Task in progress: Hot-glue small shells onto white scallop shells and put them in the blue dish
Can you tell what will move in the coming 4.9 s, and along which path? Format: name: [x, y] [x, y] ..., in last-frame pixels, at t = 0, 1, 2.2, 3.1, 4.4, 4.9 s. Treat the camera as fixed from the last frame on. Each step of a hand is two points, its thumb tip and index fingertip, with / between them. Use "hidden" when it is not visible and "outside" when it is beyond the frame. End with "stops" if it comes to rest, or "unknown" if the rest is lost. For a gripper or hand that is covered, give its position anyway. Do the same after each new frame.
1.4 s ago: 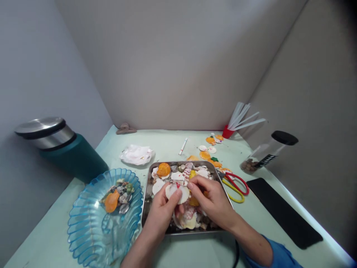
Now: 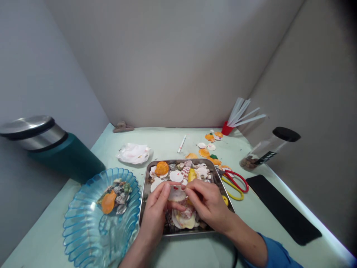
left hand: [171, 185]/[179, 185] [171, 187]/[178, 188] [179, 188]/[181, 187] [178, 189]/[181, 188] [174, 185]/[179, 187] [174, 186]/[179, 187]
right hand: [188, 191]/[186, 197] [191, 195]/[183, 190] stops

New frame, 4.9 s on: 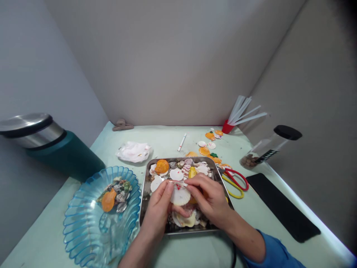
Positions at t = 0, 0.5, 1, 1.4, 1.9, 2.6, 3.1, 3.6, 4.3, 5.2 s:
white scallop shell: [180, 195] [179, 196] [180, 195] [178, 198] [150, 213] [146, 209] [145, 211] [143, 211] [141, 210] [139, 215]
left hand: [174, 184]/[179, 185] [174, 184]/[177, 189] [176, 184]/[177, 188] [171, 191]/[175, 190] [144, 211]/[147, 207] [140, 201]/[147, 201] [140, 201]/[148, 199] [137, 202]/[144, 201] [134, 204]/[144, 203] [134, 211]/[135, 222]
right hand: [191, 187]/[185, 186] [190, 189]/[184, 187] [188, 187]/[185, 189] [183, 191]/[183, 196] [150, 206]/[154, 211] [150, 199]/[151, 207] [149, 202]/[151, 210] [145, 205]/[147, 209] [143, 208]/[146, 210] [144, 214]/[147, 221]

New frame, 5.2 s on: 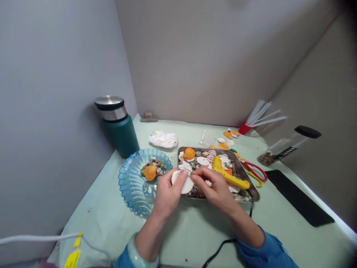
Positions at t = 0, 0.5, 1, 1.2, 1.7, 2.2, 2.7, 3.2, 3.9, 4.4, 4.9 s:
yellow hot glue gun: [224, 173] [224, 173] [224, 173] [224, 173] [225, 173] [251, 156] [253, 156] [242, 160] [237, 163] [235, 164] [235, 165]
white scallop shell: [183, 182] [187, 187] [141, 171] stops
white scallop shell: [203, 161] [203, 161] [203, 161] [203, 161] [203, 161] [205, 162] [208, 160] [206, 161] [206, 163] [203, 165] [207, 167]
left hand: [187, 172]/[185, 182] [190, 177]/[191, 186] [149, 171]/[141, 167] [153, 171]/[146, 167] [198, 168]/[195, 171] [205, 164]/[200, 159] [213, 157]/[209, 161] [214, 160]/[208, 164] [214, 160]/[208, 166] [209, 163]/[206, 169] [211, 164]/[208, 171]
right hand: [194, 177]/[195, 183] [211, 179]/[210, 182] [232, 172]/[229, 173] [235, 170]/[233, 171] [229, 181]/[227, 171] [242, 166]/[237, 160] [243, 166]/[234, 165] [235, 169]/[230, 172] [230, 173]/[228, 175] [228, 174]/[225, 175] [227, 175]/[223, 175]

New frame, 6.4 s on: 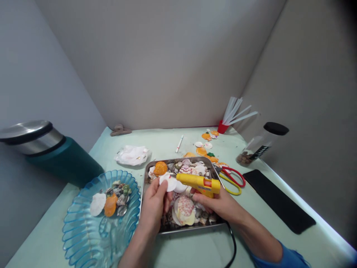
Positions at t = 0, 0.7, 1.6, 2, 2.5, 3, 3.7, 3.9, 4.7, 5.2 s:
white scallop shell: [168, 182] [169, 184] [170, 185] [171, 186] [168, 184] [169, 185] [168, 184] [166, 183] [164, 181] [155, 177]

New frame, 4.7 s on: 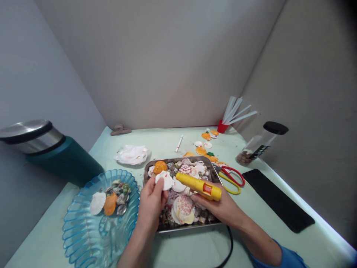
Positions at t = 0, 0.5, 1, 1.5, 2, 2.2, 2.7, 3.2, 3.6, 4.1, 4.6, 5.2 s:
yellow hot glue gun: [199, 186] [200, 182] [198, 186] [195, 195] stops
white scallop shell: [164, 180] [155, 176] [149, 175] [143, 177] [143, 176] [143, 177] [165, 182] [176, 186] [178, 189] [177, 188] [178, 190] [179, 191]
left hand: [168, 178]/[164, 186] [157, 175]/[156, 184] [150, 175]/[150, 182] [144, 175]/[146, 180] [144, 175]/[146, 181] [144, 176]/[146, 181] [167, 179]/[166, 186] [178, 184]/[178, 187] [180, 184]/[180, 189] [177, 183]/[177, 191] [180, 184]/[181, 193] [179, 185]/[180, 196]
right hand: [193, 198]/[192, 193] [202, 192]/[198, 183] [204, 191]/[203, 184] [167, 194]/[164, 192] [170, 192]/[167, 192] [170, 188]/[167, 190] [184, 178]/[184, 182] [186, 180]/[186, 183] [186, 180]/[186, 183] [186, 180]/[187, 184] [186, 181]/[192, 191] [189, 182]/[194, 192]

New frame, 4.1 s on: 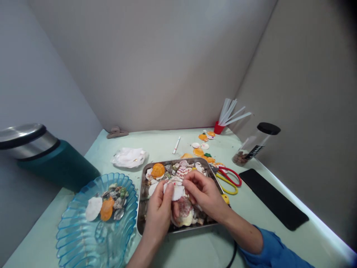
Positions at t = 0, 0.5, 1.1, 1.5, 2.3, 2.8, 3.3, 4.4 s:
yellow hot glue gun: [193, 196] [193, 196] [193, 196] [193, 196] [193, 196] [193, 196] [193, 196] [197, 189]
white scallop shell: [175, 191] [176, 192] [177, 193] [178, 193] [178, 193] [178, 194] [177, 194] [163, 185]
left hand: [175, 185]/[175, 194] [177, 186]/[179, 195] [177, 188]/[178, 198] [178, 186]/[179, 197] [178, 188]/[180, 197] [178, 188]/[180, 197] [179, 187]/[182, 193] [168, 183]/[166, 186]
right hand: [184, 181]/[185, 186] [184, 183]/[190, 193] [186, 184]/[192, 194] [187, 184]/[192, 193] [187, 184]/[192, 194] [187, 184]/[192, 194] [187, 183]/[191, 193] [204, 198]/[202, 183]

